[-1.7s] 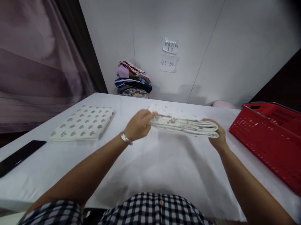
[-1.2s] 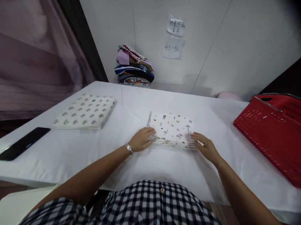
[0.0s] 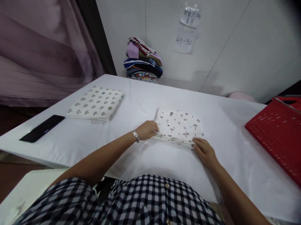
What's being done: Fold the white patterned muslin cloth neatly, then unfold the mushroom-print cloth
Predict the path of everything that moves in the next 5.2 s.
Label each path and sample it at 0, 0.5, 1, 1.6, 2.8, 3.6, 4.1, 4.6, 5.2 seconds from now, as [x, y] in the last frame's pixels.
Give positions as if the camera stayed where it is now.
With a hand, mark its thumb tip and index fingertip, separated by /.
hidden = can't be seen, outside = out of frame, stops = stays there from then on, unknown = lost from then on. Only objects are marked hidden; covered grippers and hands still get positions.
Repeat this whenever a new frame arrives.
white muslin cloth with small mixed prints: [179, 126] [179, 126] [178, 126] [178, 127] [178, 127] [178, 127] [176, 127] [186, 129] [187, 128]
left hand: [156, 133]/[158, 133] [155, 131]/[156, 134] [155, 133]/[156, 133] [155, 131]/[154, 133] [156, 136]/[155, 136] [159, 144]/[162, 134] [156, 126]/[154, 121] [169, 141]/[166, 140] [160, 120]/[165, 116]
right hand: [195, 146]/[192, 141] [195, 146]/[192, 141] [195, 147]/[192, 141] [195, 147]/[192, 141] [195, 147]/[192, 141] [179, 147]/[176, 136] [194, 142]/[193, 135] [210, 126]/[212, 120] [172, 149]/[170, 139]

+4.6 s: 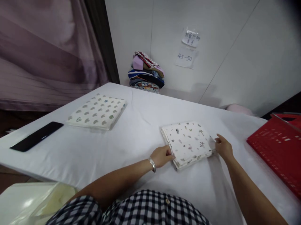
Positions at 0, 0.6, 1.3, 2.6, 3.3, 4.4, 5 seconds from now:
white muslin cloth with small mixed prints: [188, 143] [190, 142] [182, 134] stops
left hand: [171, 155]/[167, 154] [161, 131]/[166, 127] [157, 130]/[161, 128] [163, 136]/[166, 137] [165, 137]/[165, 139] [164, 139]/[165, 140] [161, 138]/[165, 139]
right hand: [213, 140]/[214, 134] [174, 164]/[172, 153] [187, 158]/[181, 150] [184, 148]/[181, 148] [184, 150]/[182, 146] [185, 152]/[183, 147] [187, 151]/[184, 146]

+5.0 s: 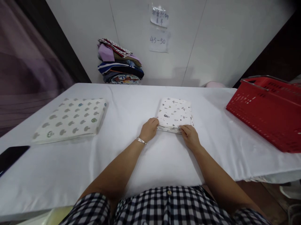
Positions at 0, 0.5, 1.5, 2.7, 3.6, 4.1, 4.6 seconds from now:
white muslin cloth with small mixed prints: [175, 114] [175, 115] [174, 116] [175, 118] [173, 116] [172, 117] [171, 119]
left hand: [155, 126]/[159, 126] [159, 126]/[161, 127] [157, 125]/[158, 127] [158, 127]/[159, 127] [158, 128]/[160, 130] stops
right hand: [181, 130]/[179, 127] [182, 130]/[178, 127] [185, 134]/[180, 128] [189, 141]/[189, 130] [189, 141]/[190, 129] unknown

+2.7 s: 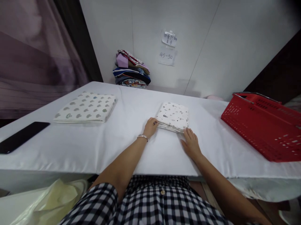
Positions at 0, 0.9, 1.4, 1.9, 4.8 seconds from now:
white muslin cloth with small mixed prints: [173, 117] [172, 115] [170, 116] [169, 117] [168, 126]
left hand: [158, 124]/[159, 123] [157, 124]/[159, 126] [156, 127]/[158, 128] [156, 126]/[159, 127] [154, 138]/[152, 136]

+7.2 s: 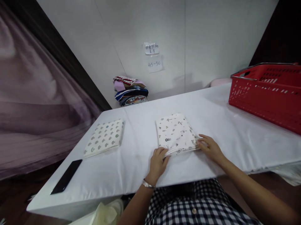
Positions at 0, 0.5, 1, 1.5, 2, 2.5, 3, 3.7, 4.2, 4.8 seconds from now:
white muslin cloth with small mixed prints: [175, 133] [175, 133] [175, 133] [175, 133] [177, 140] stops
left hand: [168, 156]/[169, 150] [168, 156]/[170, 153] [165, 150]/[167, 151] [165, 144]/[160, 139] [166, 147]/[161, 139] [165, 140]/[162, 135] [164, 137]/[160, 132] stops
right hand: [197, 143]/[197, 143] [197, 143]/[201, 146] [196, 141]/[198, 144] [194, 139]/[194, 135] [194, 142]/[193, 132] [189, 138]/[188, 131] [183, 122]/[185, 123] [182, 120]/[183, 121] [183, 120]/[184, 122] [193, 140]/[192, 134]

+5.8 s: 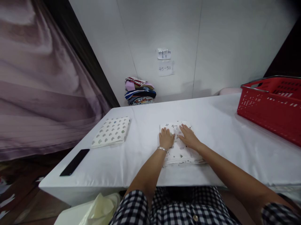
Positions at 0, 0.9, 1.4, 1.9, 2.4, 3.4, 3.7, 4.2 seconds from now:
white muslin cloth with small mixed prints: [180, 143] [180, 143] [180, 143] [180, 143] [186, 142] [189, 147] stops
left hand: [173, 134]/[169, 129] [173, 136]/[169, 130] [174, 151]/[171, 143] [175, 166]/[174, 154] [194, 184]/[193, 169] [166, 145]/[165, 142] [168, 134]/[169, 132] [168, 132]/[169, 132]
right hand: [179, 135]/[180, 126] [182, 138]/[183, 132] [186, 159]/[185, 149] [196, 166]/[190, 156] [214, 148]/[206, 142] [203, 140]/[199, 136] [195, 131]/[192, 130] [195, 129]/[194, 130]

